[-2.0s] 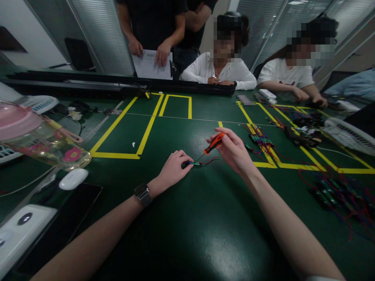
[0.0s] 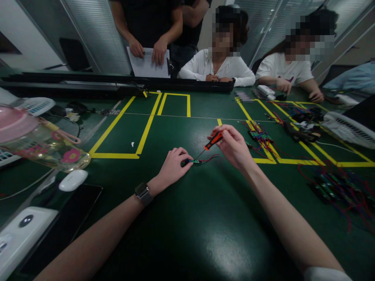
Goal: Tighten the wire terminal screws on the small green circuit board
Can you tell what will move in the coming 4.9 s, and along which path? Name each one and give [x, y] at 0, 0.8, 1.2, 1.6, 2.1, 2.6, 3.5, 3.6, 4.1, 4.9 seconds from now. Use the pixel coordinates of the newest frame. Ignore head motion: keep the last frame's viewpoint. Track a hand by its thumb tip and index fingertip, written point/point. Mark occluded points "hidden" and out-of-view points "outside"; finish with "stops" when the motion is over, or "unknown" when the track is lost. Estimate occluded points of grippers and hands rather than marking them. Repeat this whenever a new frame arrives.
orange and black screwdriver: [209, 144] [208, 146] [208, 146] [208, 146] [208, 146] [209, 145] [209, 142] [209, 142] [214, 157] [215, 145]
right hand: [223, 131]/[219, 130] [222, 132]/[216, 128] [221, 133]/[216, 130] [222, 130]/[217, 130] [222, 130]/[217, 130] [223, 130]/[218, 128] [221, 130]/[219, 126] [222, 130]/[219, 124] [215, 136]/[210, 132] [221, 135]/[223, 135]

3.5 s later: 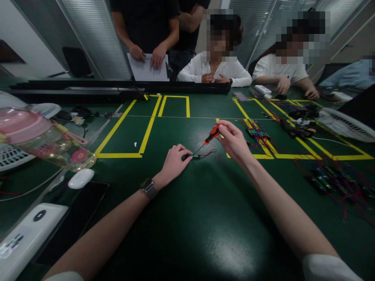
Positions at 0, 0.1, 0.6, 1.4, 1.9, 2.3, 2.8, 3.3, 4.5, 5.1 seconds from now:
orange and black screwdriver: [208, 139] [208, 139] [213, 152] [214, 142] [214, 138] [212, 139] [202, 140] [201, 142] [205, 140] [202, 143]
right hand: [218, 126]/[216, 124] [219, 126]/[216, 122] [213, 133]/[208, 129] [220, 133]/[221, 133] [219, 130]/[225, 124] [217, 131]/[223, 126] [205, 139]/[205, 127] [211, 132]/[202, 130] [211, 131]/[206, 130] [209, 137]/[200, 131]

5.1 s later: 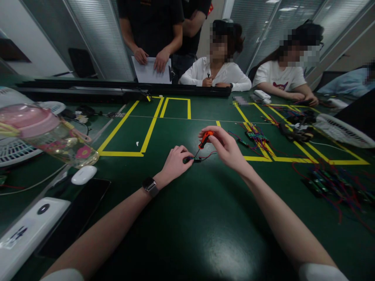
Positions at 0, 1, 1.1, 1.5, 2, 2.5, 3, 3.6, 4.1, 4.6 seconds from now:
orange and black screwdriver: [203, 143] [206, 149] [206, 150] [207, 150] [208, 152] [209, 153] [209, 158] [211, 164] [213, 171] [215, 178]
small green circuit board with wires: [196, 158] [197, 166] [197, 166] [197, 170] [198, 170] [197, 171] [197, 175] [197, 180] [198, 184] [197, 187]
left hand: [193, 160]/[193, 158] [194, 168]/[194, 167] [194, 168]/[194, 167] [194, 171]/[195, 169] [194, 172]/[194, 171] [194, 173]/[194, 172] [193, 177]/[194, 176] [193, 182]/[193, 179] [194, 187]/[194, 184] [194, 190]/[194, 187]
right hand: [210, 137]/[201, 131] [211, 141]/[206, 131] [210, 143]/[207, 132] [212, 142]/[211, 129] [214, 144]/[213, 133] [216, 146]/[214, 132] [216, 149]/[213, 135] [222, 156]/[217, 143] [228, 160]/[223, 147] [231, 164]/[228, 155]

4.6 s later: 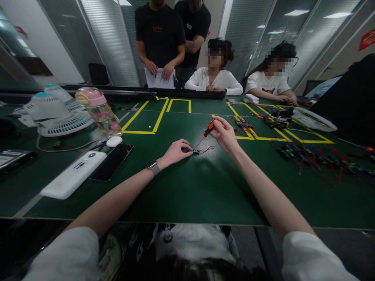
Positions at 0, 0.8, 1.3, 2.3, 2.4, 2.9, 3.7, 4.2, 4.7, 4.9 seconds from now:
right hand: [215, 121]/[213, 119] [217, 125]/[215, 121] [215, 125]/[214, 121] [211, 125]/[211, 120] [208, 127]/[208, 121] [207, 128]/[214, 116] [207, 129]/[213, 119] [207, 129]/[213, 119] [212, 128]/[220, 120] [211, 130]/[219, 122]

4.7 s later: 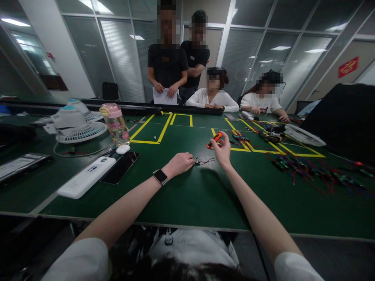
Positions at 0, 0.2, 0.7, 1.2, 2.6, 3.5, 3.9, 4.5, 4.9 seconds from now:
orange and black screwdriver: [211, 144] [210, 146] [213, 151] [211, 152] [207, 148] [209, 147] [202, 145] stops
right hand: [211, 139]/[218, 132] [210, 141]/[217, 134] [213, 145]/[221, 143] [213, 144]/[221, 145] [208, 143]/[213, 135] [210, 142]/[217, 134] [201, 144]/[203, 132] [204, 135]/[202, 132] [206, 134]/[203, 133]

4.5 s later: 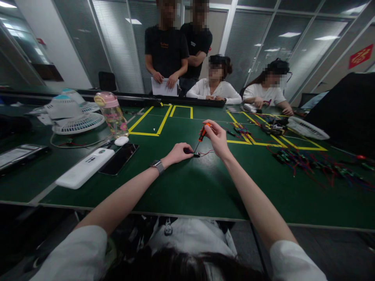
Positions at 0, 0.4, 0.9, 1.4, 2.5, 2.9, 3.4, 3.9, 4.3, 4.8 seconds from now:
right hand: [205, 126]/[203, 123] [207, 125]/[204, 124] [211, 124]/[209, 124] [214, 125]/[212, 124] [211, 124]/[208, 124] [211, 126]/[209, 123] [212, 128]/[212, 126] [213, 128]/[210, 125] [214, 129]/[212, 125] [215, 128]/[213, 124]

